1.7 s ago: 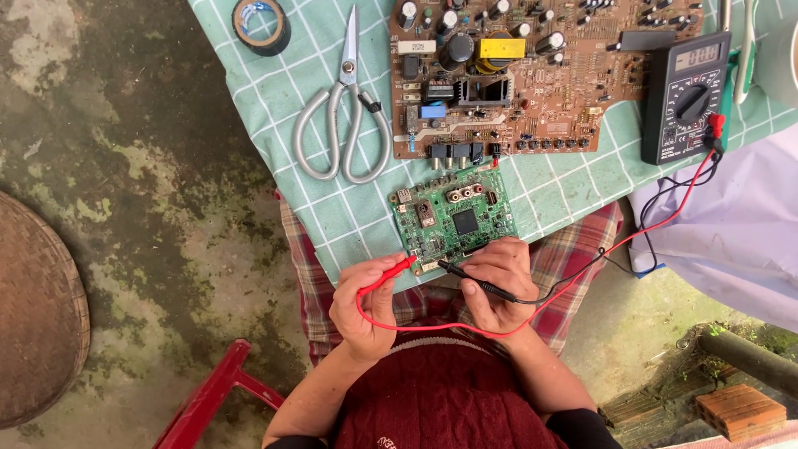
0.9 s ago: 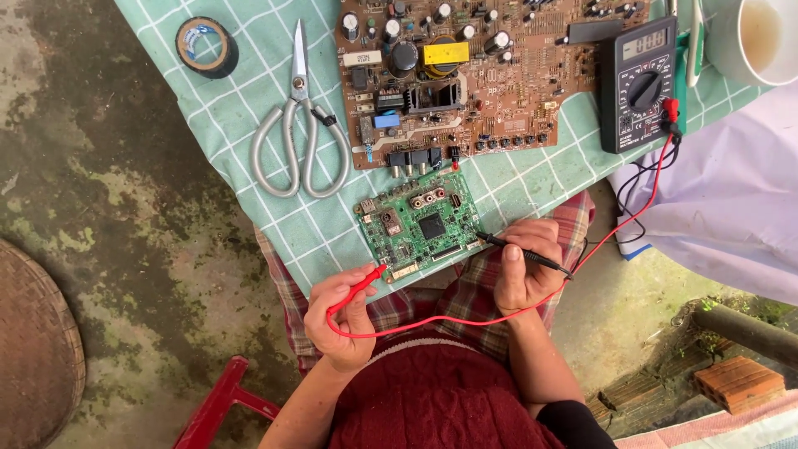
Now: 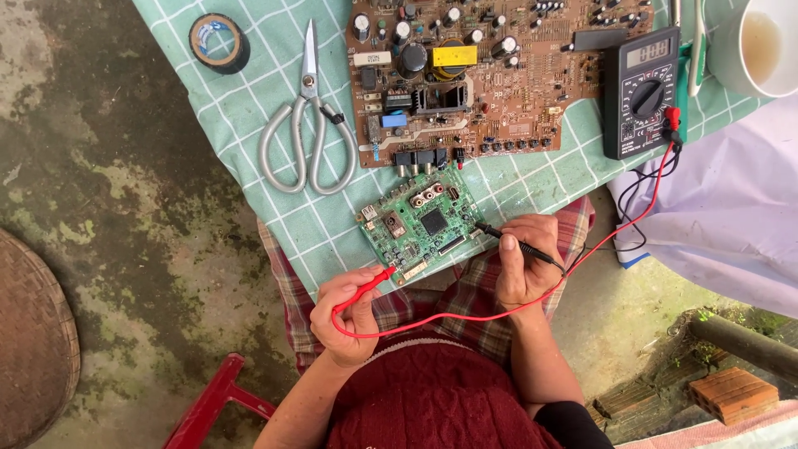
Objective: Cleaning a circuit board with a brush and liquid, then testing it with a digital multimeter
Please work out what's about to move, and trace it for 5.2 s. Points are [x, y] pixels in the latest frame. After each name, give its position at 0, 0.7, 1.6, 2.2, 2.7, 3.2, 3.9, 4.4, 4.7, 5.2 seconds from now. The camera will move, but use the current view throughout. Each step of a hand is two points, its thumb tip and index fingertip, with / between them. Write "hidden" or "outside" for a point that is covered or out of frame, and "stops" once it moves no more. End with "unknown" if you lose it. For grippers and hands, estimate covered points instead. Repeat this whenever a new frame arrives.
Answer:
red multimeter probe: [372, 283] [367, 287] [371, 283] [361, 279] [354, 272] [354, 269] [358, 263] stops
black multimeter probe: [520, 244] [519, 242] [498, 264] [524, 254] [518, 241] [516, 239] [522, 235] [523, 231] [524, 234] [517, 231]
left hand: [365, 291]/[353, 288] [374, 289]/[354, 290] [381, 280]/[369, 274] [367, 279]/[357, 275] [358, 268]/[349, 266] [355, 269]/[348, 266] [363, 270]/[347, 263] stops
right hand: [507, 235]/[505, 233] [497, 234]/[499, 232] [479, 254]/[484, 252] [507, 243]/[501, 244] [502, 228]/[498, 231] [499, 228]/[495, 231] [504, 227]/[507, 229] [503, 224]/[504, 224] stops

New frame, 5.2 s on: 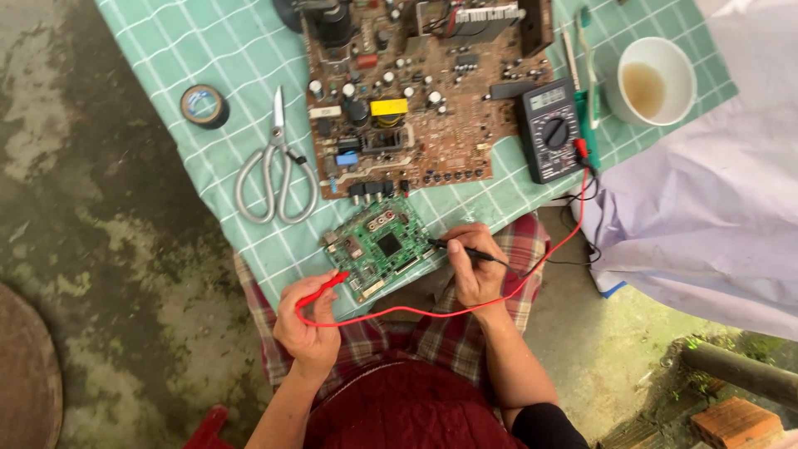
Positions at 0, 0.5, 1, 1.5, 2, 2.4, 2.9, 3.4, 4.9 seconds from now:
red multimeter probe: [324, 287] [321, 299] [340, 304] [306, 268] [314, 258] [331, 255] [335, 246] [327, 246] [345, 241]
left hand: [329, 291]/[315, 286] [321, 299]/[314, 298] [340, 306]/[337, 302] [305, 269]/[301, 266] [318, 256]/[313, 250] [330, 261]/[332, 255] [331, 258]/[336, 251] [331, 254]/[323, 249] [347, 249]/[350, 242]

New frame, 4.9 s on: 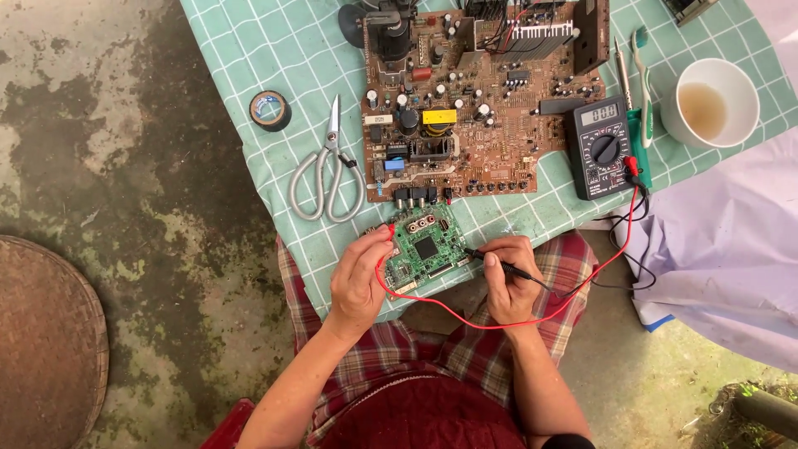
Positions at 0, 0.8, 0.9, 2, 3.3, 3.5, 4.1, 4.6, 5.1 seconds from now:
red multimeter probe: [387, 242] [384, 238] [382, 238] [377, 245] [381, 228] [381, 229] [379, 232] [398, 250] [409, 239]
left hand: [387, 250]/[392, 243] [386, 242]/[389, 238] [383, 241]/[387, 237] [373, 248]/[380, 243] [378, 236]/[378, 224] [381, 237]/[379, 225] [382, 232]/[384, 226] [397, 252]/[401, 250] [411, 245]/[417, 240]

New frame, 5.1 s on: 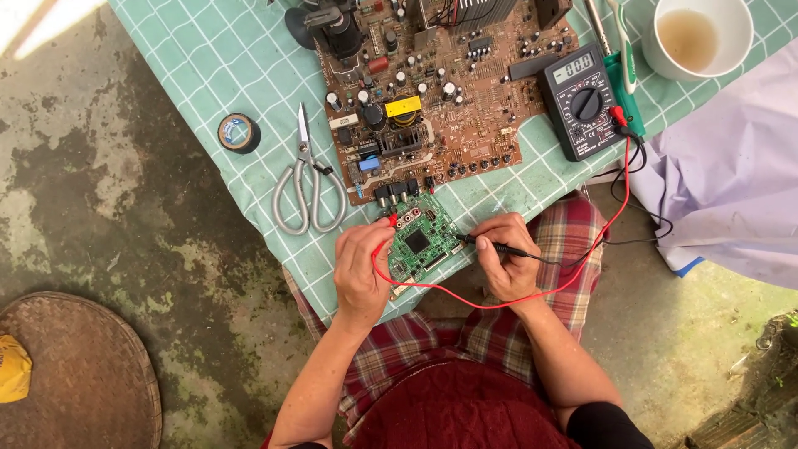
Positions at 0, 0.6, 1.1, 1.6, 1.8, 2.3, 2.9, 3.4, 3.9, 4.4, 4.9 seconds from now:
red multimeter probe: [387, 229] [381, 227] [382, 226] [376, 234] [361, 267] [356, 308] [358, 309] [357, 307] [358, 305] [563, 195] [570, 130]
black multimeter probe: [500, 247] [499, 246] [498, 245] [497, 246] [497, 245] [496, 240] [495, 245] [527, 235] [603, 97] [616, 68] [606, 65]
black digital multimeter: [582, 102] [582, 102] [582, 102] [582, 102] [582, 102] [582, 102] [582, 102] [582, 102] [577, 94] [581, 86] [574, 80]
left hand: [389, 235]/[395, 229] [383, 232]/[387, 227] [385, 230]/[387, 227] [375, 237]/[382, 231] [356, 275]/[361, 270] [361, 318]/[352, 312] [358, 315]/[361, 311] [360, 316]/[353, 307] [360, 314]/[352, 305] [550, 210]/[566, 185] [581, 136]/[542, 102]
right hand: [480, 235]/[480, 243] [482, 235]/[480, 242] [481, 234]/[480, 242] [479, 234]/[480, 243] [477, 234]/[478, 243] [474, 233]/[479, 238] [476, 233]/[477, 242] [510, 231]/[504, 231] [594, 106]/[602, 98] [581, 93]/[611, 83] [576, 95]/[602, 74]

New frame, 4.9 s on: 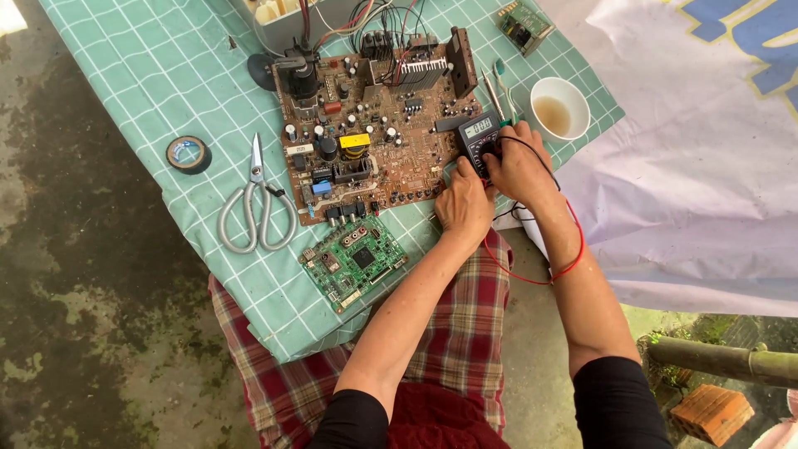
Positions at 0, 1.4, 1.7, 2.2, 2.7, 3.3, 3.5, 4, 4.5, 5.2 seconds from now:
red multimeter probe: [484, 185] [485, 180] [485, 181] [473, 245] [385, 320] [312, 322] [317, 320] [314, 318] [312, 320] [310, 334]
black multimeter probe: [505, 140] [512, 160] [515, 159] [531, 207] [470, 246] [449, 262] [445, 265] [444, 268] [440, 274] [379, 325]
black digital multimeter: [484, 148] [495, 146] [494, 146] [497, 168] stops
left hand: [492, 189]/[462, 162] [494, 184]/[469, 163] [496, 184]/[469, 165] [462, 248]/[469, 227] [404, 319]/[412, 300] [324, 327]/[316, 309] [326, 326]/[312, 313] [321, 321]/[308, 311] [313, 320]/[309, 316] [314, 331]/[309, 330]
right hand: [486, 159]/[502, 146] [498, 156]/[502, 146] [500, 155]/[505, 145] [559, 180]/[523, 184] [501, 222]/[470, 230] [435, 262]/[441, 256] [433, 264]/[437, 259] [432, 266]/[434, 263] [436, 268]/[434, 267] [357, 323]/[358, 316]

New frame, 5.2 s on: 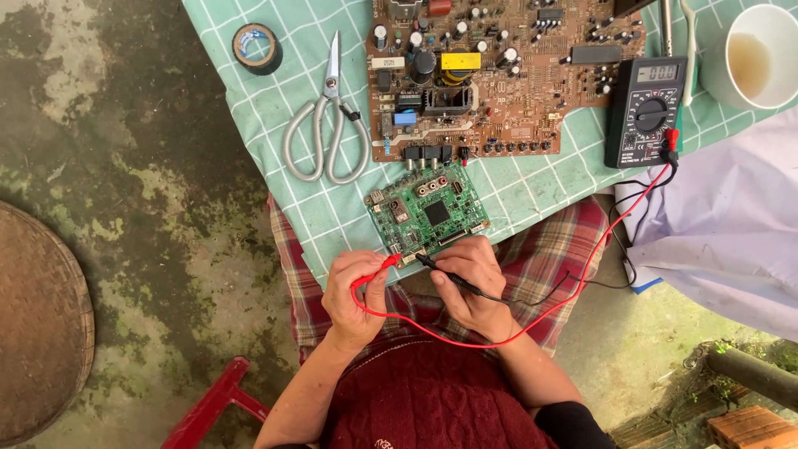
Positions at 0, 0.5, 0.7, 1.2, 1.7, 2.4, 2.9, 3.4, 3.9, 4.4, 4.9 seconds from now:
black multimeter probe: [456, 278] [453, 271] [456, 275] [454, 275] [455, 278] [484, 285] [480, 283] [472, 285] [494, 284] [511, 272] [527, 267]
right hand: [432, 270]/[434, 262] [432, 264]/[435, 260] [432, 266]/[436, 264] [435, 266]/[433, 261] [427, 262]/[432, 262] [470, 274]/[467, 275] [465, 273]/[461, 271] [456, 276]/[458, 271] [485, 273]/[483, 269] [501, 259]/[498, 260] [522, 254]/[516, 257]

